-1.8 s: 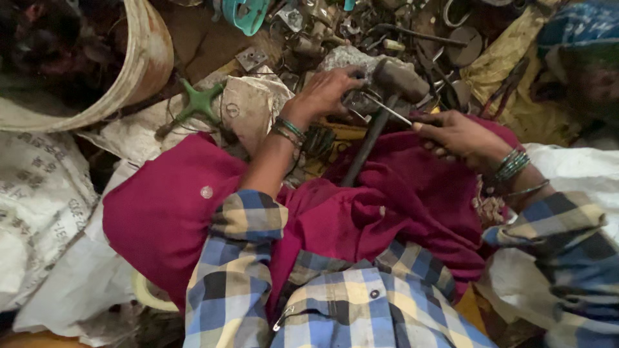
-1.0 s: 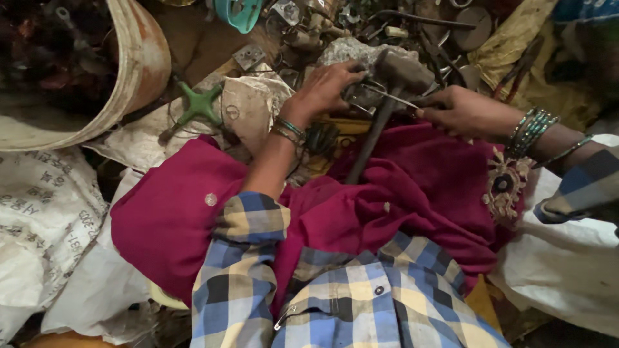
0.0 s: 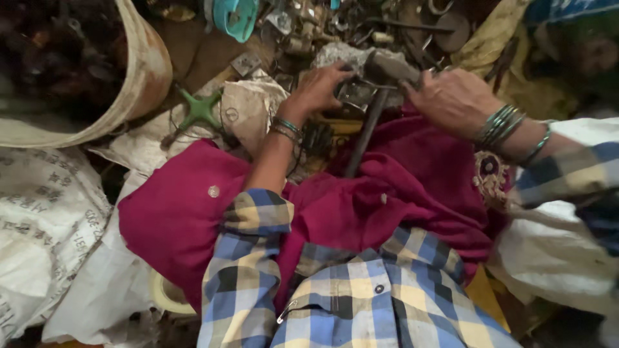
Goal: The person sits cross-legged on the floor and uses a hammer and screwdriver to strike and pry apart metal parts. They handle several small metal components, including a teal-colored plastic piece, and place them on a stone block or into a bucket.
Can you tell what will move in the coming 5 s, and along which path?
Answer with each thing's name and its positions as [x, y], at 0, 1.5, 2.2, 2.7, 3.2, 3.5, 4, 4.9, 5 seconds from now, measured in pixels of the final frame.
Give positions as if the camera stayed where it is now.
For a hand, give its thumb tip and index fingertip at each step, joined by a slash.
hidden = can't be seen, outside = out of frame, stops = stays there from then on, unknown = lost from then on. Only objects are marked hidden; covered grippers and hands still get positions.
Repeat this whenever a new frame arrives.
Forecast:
silver-shaft screwdriver with dark green handle: [408, 90] [364, 98] [367, 144] [368, 141] [370, 143] [371, 144] [366, 141] [447, 28] [442, 27]
U-shaped metal bracket assembly: [355, 93] [353, 97] [348, 92] [350, 90] [346, 89] [348, 89] [346, 90] [325, 87] [324, 90]
left hand: [338, 104]/[356, 72] [316, 61]/[354, 67] [311, 55]/[352, 63] [310, 53]/[351, 59] [305, 53]/[342, 56] [311, 54]/[352, 63] [310, 58]/[332, 85] [296, 56]/[311, 51] [297, 58]/[311, 53]
right hand: [415, 94]/[422, 75] [371, 133]/[374, 110] [400, 176]/[385, 156] [402, 178]/[386, 158] [402, 176]/[385, 159] [402, 173]/[377, 164] [389, 176]/[374, 159] [443, 48]/[451, 36] [437, 48]/[449, 33]

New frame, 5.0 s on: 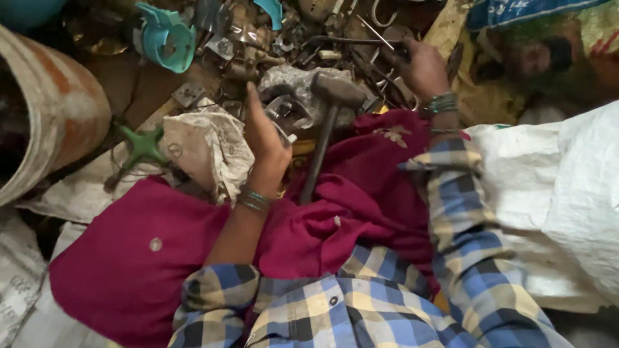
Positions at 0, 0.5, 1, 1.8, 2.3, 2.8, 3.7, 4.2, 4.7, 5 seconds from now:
silver-shaft screwdriver with dark green handle: [391, 46] [373, 60] [371, 66] stops
yellow-shaft screwdriver with green handle: hidden hidden hidden [408, 137] [350, 184] [346, 182] [344, 180] stops
left hand: [247, 87]/[263, 77] [249, 87]/[267, 85] [244, 81]/[268, 82] [239, 76]/[266, 71] [246, 76]/[279, 73] [243, 78]/[296, 81] [254, 91]/[296, 91] [257, 88]/[269, 77] [245, 85]/[281, 81] [244, 89]/[285, 86]
right hand: [393, 59]/[403, 43] [370, 96]/[374, 94] [368, 97]/[374, 91] [409, 160]/[403, 149] [374, 217]/[362, 189] [371, 216]/[360, 188] [373, 210]/[357, 193] [370, 209]/[355, 187] [369, 208]/[356, 189] [368, 213]/[357, 184]

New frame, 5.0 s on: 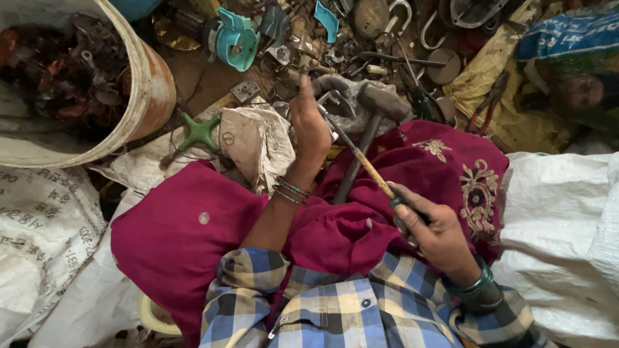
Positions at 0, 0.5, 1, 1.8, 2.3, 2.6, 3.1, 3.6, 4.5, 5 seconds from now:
yellow-shaft screwdriver with green handle: [377, 179] [374, 175] [374, 186] [375, 180] [375, 174] [375, 179] [378, 173] [388, 173] [388, 165] [386, 185]
U-shaped metal bracket assembly: [334, 110] [333, 113] [343, 117] [338, 115] [333, 112] [336, 113] [332, 113] [326, 112] [328, 112] [333, 123]
left hand: [302, 84]/[337, 87] [303, 87]/[323, 103] [316, 90]/[342, 95] [321, 98]/[316, 82] [301, 89]/[309, 79] [317, 94]/[312, 75] [312, 98]/[309, 80] [293, 78]/[308, 68] [298, 75]/[315, 71] [318, 87]/[337, 96]
right hand: [401, 213]/[392, 186] [392, 211]/[391, 181] [404, 210]/[383, 219] [383, 210]/[390, 188] [386, 218]/[383, 186] [413, 203]/[392, 200] [394, 204]/[390, 179] [402, 205]/[405, 178] [400, 196]/[405, 170] [414, 216]/[401, 190]

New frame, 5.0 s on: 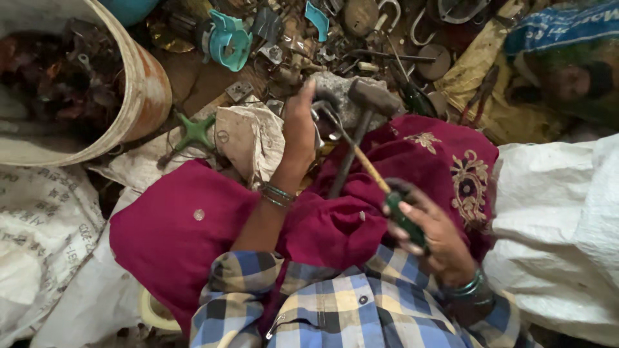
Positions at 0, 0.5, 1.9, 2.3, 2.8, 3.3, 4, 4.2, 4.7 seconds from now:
yellow-shaft screwdriver with green handle: [376, 177] [357, 199] [349, 192] [347, 184] [348, 184] [344, 190] [358, 188] [361, 182] [342, 188]
U-shaped metal bracket assembly: [324, 119] [316, 151] [307, 139] [303, 135] [299, 134] [304, 140] stops
left hand: [308, 84]/[327, 92] [298, 128]/[308, 126] [285, 118]/[302, 115] [285, 124]/[285, 111] [272, 111]/[283, 108] [277, 112]/[296, 108] [280, 109]/[305, 110] [277, 113]/[297, 114] [274, 111]/[300, 112]
right hand: [404, 206]/[391, 182] [373, 212]/[375, 235] [376, 213]/[359, 208] [356, 211]/[355, 184] [368, 215]/[365, 191] [361, 218]/[357, 194] [379, 206]/[367, 197] [383, 204]/[372, 193] [369, 211]/[356, 204]

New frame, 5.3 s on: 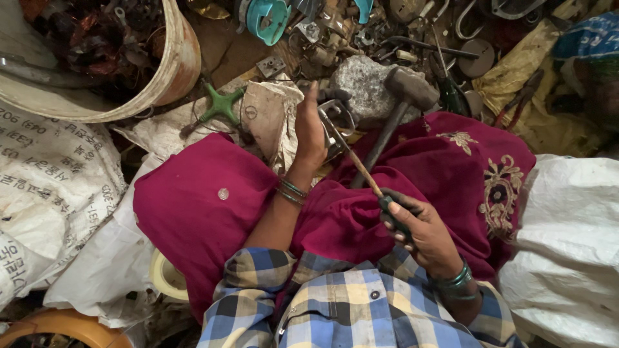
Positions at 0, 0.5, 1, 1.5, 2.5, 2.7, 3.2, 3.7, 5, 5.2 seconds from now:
yellow-shaft screwdriver with green handle: [369, 180] [364, 182] [365, 179] [375, 173] [375, 172] [375, 172] [382, 176] [375, 168] [438, 134] [450, 73]
U-shaped metal bracket assembly: [335, 123] [334, 120] [330, 118] [332, 121] [328, 121] [332, 121] [332, 118] [331, 117] [332, 109] [333, 109]
left hand: [311, 86]/[339, 92] [311, 87]/[344, 101] [311, 91]/[312, 79] [307, 87]/[313, 115] [299, 86]/[325, 90] [313, 88]/[333, 100] [309, 86]/[323, 100] [316, 98]/[316, 80] [307, 84]/[329, 91] [314, 86]/[323, 87]
right hand: [394, 205]/[381, 195] [387, 206]/[368, 199] [386, 203]/[368, 195] [388, 205]/[390, 179] [388, 202]/[385, 182] [383, 206]/[391, 180] [416, 194]/[390, 191] [386, 202]/[387, 175] [437, 153]/[444, 139] [451, 100]/[464, 91]

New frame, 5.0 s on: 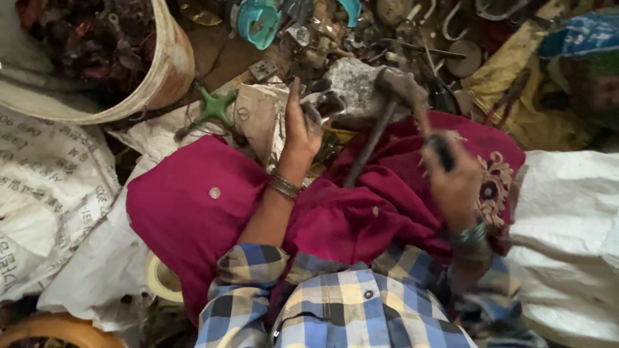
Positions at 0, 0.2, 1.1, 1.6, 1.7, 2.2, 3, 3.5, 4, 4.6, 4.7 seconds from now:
yellow-shaft screwdriver with green handle: [426, 128] [436, 69] [403, 69] stops
U-shaped metal bracket assembly: [322, 107] [324, 107] [339, 121] [345, 107] [360, 91] [351, 89] [347, 95] [356, 87] [353, 90] [343, 89] [317, 88]
left hand: [296, 83]/[318, 89] [303, 85]/[313, 86] [316, 84]/[346, 96] [308, 85]/[343, 91] [322, 80]/[344, 82] [332, 83]/[349, 89] [325, 77]/[346, 85] [346, 91]/[348, 92] [342, 94]/[343, 91] [315, 74]/[329, 75] [303, 68]/[315, 71]
right hand: [425, 147]/[432, 132] [438, 94]/[451, 85] [365, 103]/[363, 90] [359, 105]/[355, 85] [368, 94]/[366, 79] [369, 89]/[367, 92] [364, 99]/[359, 89] [364, 103]/[364, 91] [358, 106]/[367, 86] [364, 105]/[367, 92] [434, 75]/[435, 70]

